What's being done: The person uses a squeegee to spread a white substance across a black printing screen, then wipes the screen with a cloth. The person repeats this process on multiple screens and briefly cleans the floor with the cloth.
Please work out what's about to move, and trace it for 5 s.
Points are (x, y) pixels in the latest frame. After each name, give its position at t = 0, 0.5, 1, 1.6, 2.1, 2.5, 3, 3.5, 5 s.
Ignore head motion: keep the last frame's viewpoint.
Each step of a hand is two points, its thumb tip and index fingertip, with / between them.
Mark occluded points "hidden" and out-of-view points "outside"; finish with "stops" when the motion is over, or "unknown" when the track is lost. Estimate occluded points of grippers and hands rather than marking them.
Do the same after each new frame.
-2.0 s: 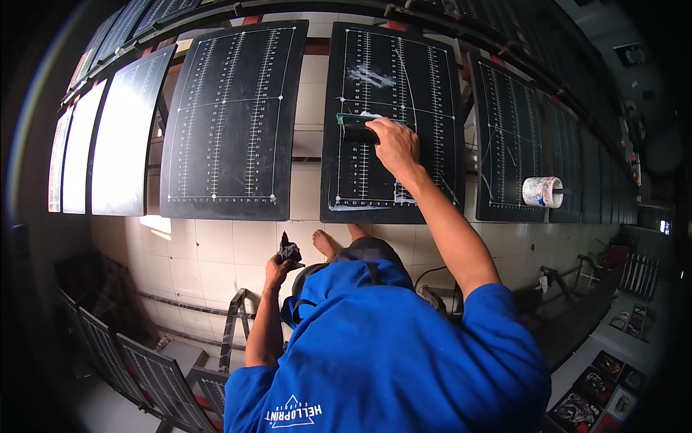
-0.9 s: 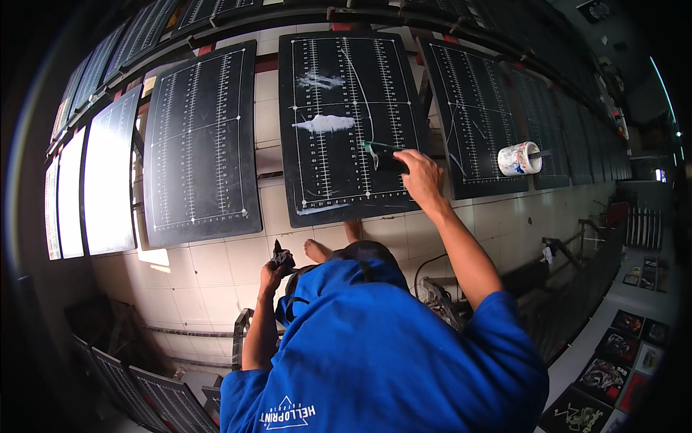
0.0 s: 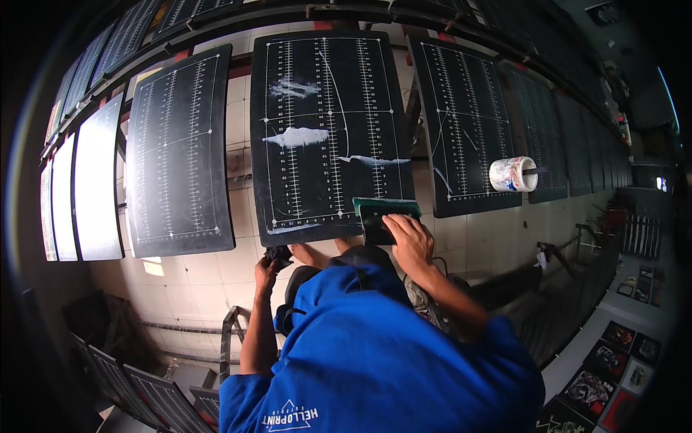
black squeegee with green blade: (384, 219) (338, 56) (291, 145) (336, 140) (432, 75) (461, 86) (463, 89) (332, 63) (342, 140)
crumpled dark cloth: (278, 255) (282, 278) (294, 255) (293, 257) (300, 258) (298, 270) (300, 280) (303, 285) (316, 246)
left hand: (277, 260)/(277, 261) (283, 284)/(278, 284) (294, 262)/(290, 260) (294, 265)/(290, 263) (298, 262)/(295, 262) (298, 276)/(293, 276) (299, 285)/(294, 285) (303, 294)/(301, 293) (311, 254)/(312, 251)
right hand: (398, 236)/(388, 218) (350, 54)/(340, 50) (308, 138)/(297, 138) (351, 133)/(350, 134) (445, 78)/(438, 77) (472, 88)/(475, 85) (474, 98)/(476, 93) (326, 62)/(321, 57) (357, 139)/(347, 140)

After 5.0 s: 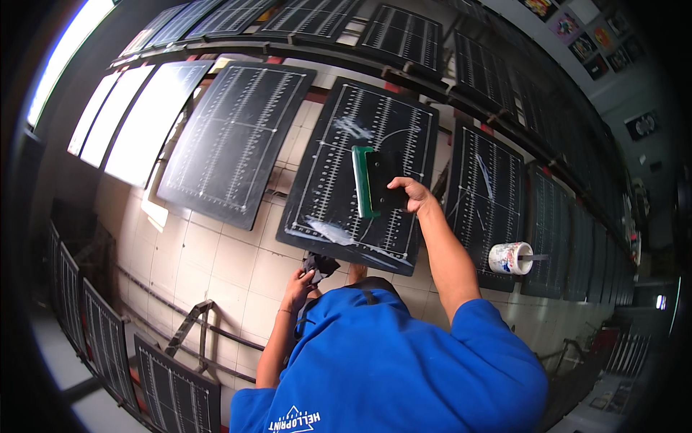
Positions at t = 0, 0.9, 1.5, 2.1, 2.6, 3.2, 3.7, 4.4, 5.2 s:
black squeegee with green blade: (377, 182) (486, 202) (376, 101) (324, 226) (347, 239) (342, 191) (339, 214) (401, 186) (506, 197)
crumpled dark cloth: (319, 266) (310, 273) (307, 282) (330, 271) (332, 270) (318, 273) (322, 273) (325, 270) (311, 275)
left hand: (312, 271)/(313, 269) (304, 276)/(305, 277) (300, 291)/(302, 290) (321, 278)/(323, 274) (322, 277)/(326, 274) (311, 279)/(314, 277) (314, 279)/(318, 275) (316, 276)/(318, 273) (304, 277)/(306, 275)
right hand: (390, 185)/(381, 184) (495, 207)/(496, 207) (388, 108)/(385, 97) (338, 230)/(331, 224) (367, 255)/(357, 239) (361, 199)/(354, 185) (360, 218)/(350, 209) (413, 191)/(402, 189) (512, 201)/(515, 200)

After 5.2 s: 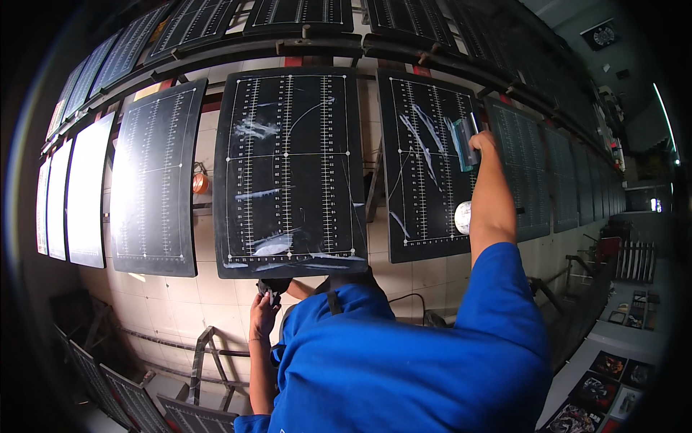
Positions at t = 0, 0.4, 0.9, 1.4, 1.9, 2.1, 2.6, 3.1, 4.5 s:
black squeegee with green blade: (465, 143) (427, 91) (258, 129) (248, 242) (318, 186) (324, 156) (316, 163) (426, 123) (325, 164)
crumpled dark cloth: (274, 288) (273, 289) (268, 295) (271, 284) (267, 289) (273, 287) (276, 285) (275, 285) (295, 287)
left hand: (267, 293)/(269, 289) (267, 298)/(270, 293) (266, 309)/(266, 303) (264, 295)/(267, 289) (263, 299)/(265, 293) (267, 298)/(271, 291) (269, 296)/(273, 290) (268, 293)/(271, 288) (287, 295)/(290, 289)
right hand: (473, 146)/(477, 143) (434, 95)/(438, 91) (271, 123)/(272, 124) (264, 251)/(269, 240) (325, 187)/(341, 177) (334, 153)/(341, 142) (337, 173)/(325, 158) (431, 128)/(441, 127) (347, 171)/(337, 160)

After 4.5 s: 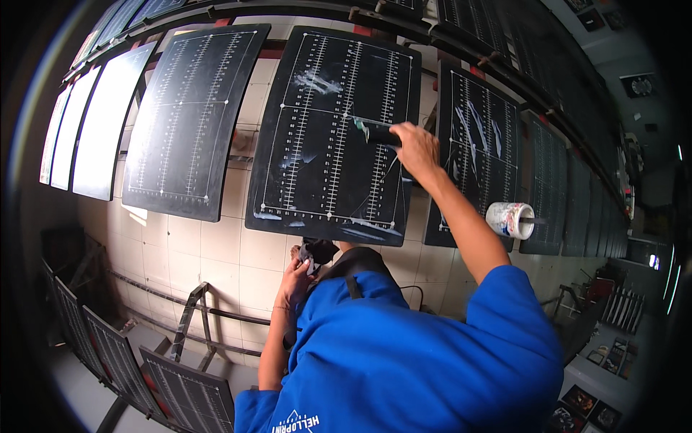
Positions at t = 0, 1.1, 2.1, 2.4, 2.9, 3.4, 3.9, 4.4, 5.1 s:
black squeegee with green blade: (382, 133) (255, 188) (266, 203) (265, 203) (262, 212) (334, 199) (381, 147) (464, 101) (502, 167)
crumpled dark cloth: (317, 253) (268, 239) (274, 234) (271, 233) (274, 234) (301, 237) (342, 243) (331, 242) (316, 253)
left hand: (308, 261)/(311, 255) (267, 245)/(268, 237) (278, 253)/(278, 239) (280, 247)/(273, 235) (281, 243)/(272, 232) (306, 247)/(300, 234) (343, 248)/(338, 236) (329, 248)/(326, 237) (315, 259)/(316, 251)
right hand: (402, 145)/(395, 132) (252, 200)/(268, 189) (288, 194)/(270, 191) (283, 193)/(267, 198) (272, 191)/(262, 198) (347, 184)/(341, 192) (402, 134)/(391, 128) (484, 101)/(471, 89) (514, 179)/(510, 167)

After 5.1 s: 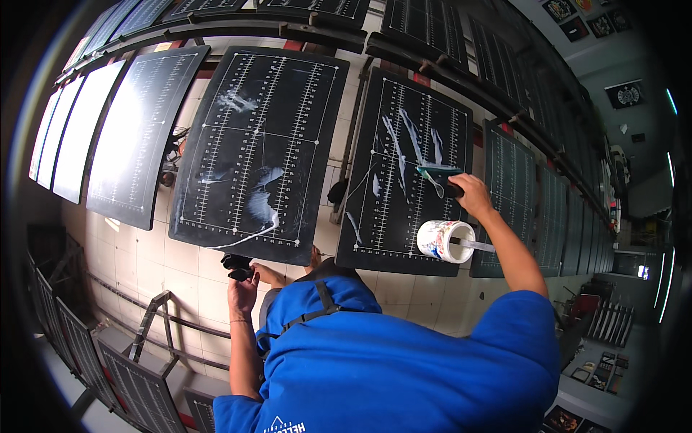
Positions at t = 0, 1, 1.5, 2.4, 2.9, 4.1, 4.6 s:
black squeegee with green blade: (443, 180) (271, 199) (288, 107) (283, 166) (421, 105) (268, 226) (209, 221)
crumpled dark cloth: (238, 266) (249, 264) (251, 268) (236, 257) (225, 269) (241, 258) (225, 258)
left hand: (237, 271)/(239, 264) (246, 271)/(247, 260) (249, 276)/(250, 263) (230, 267)/(234, 255) (221, 277)/(224, 269) (239, 267)/(241, 251) (223, 266)/(228, 254)
right hand: (459, 193)/(452, 179) (289, 202)/(289, 187) (296, 108)/(298, 87) (287, 167)/(302, 158) (426, 113)/(431, 101) (290, 229)/(275, 220) (216, 237)/(224, 226)

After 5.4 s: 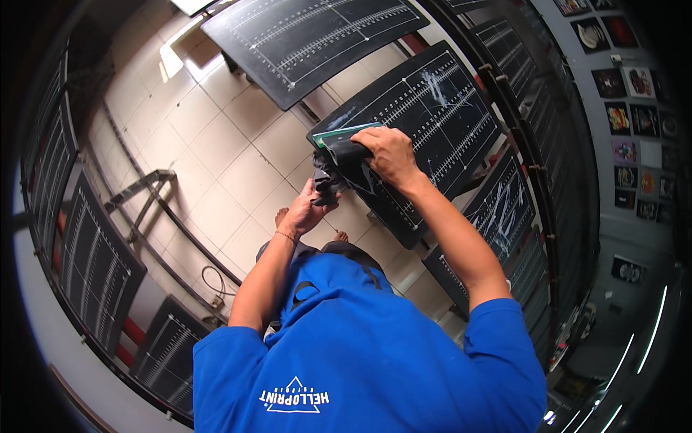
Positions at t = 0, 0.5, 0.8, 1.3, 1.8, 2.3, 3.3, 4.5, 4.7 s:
black squeegee with green blade: (346, 145) (405, 201) (434, 217) (503, 194) (499, 257) (536, 238) (421, 213) (457, 246) (443, 265)
crumpled dark cloth: (327, 179) (355, 211) (379, 235) (382, 240) (374, 239) (370, 240) (370, 243) (320, 194) (323, 198)
left hand: (322, 191)/(325, 175) (356, 222)/(356, 208) (380, 245)/(378, 229) (377, 252)/(378, 238) (364, 244)/(370, 240) (367, 245)/(367, 235) (366, 236)/(375, 241) (315, 186)/(320, 192) (317, 191)/(323, 196)
right hand: (367, 149)/(357, 138) (426, 198)/(415, 196) (451, 210)/(442, 210) (517, 203)/(513, 193) (504, 270)/(506, 260) (540, 250)/(547, 243) (415, 230)/(430, 223) (447, 257)/(462, 259) (423, 271)/(445, 270)

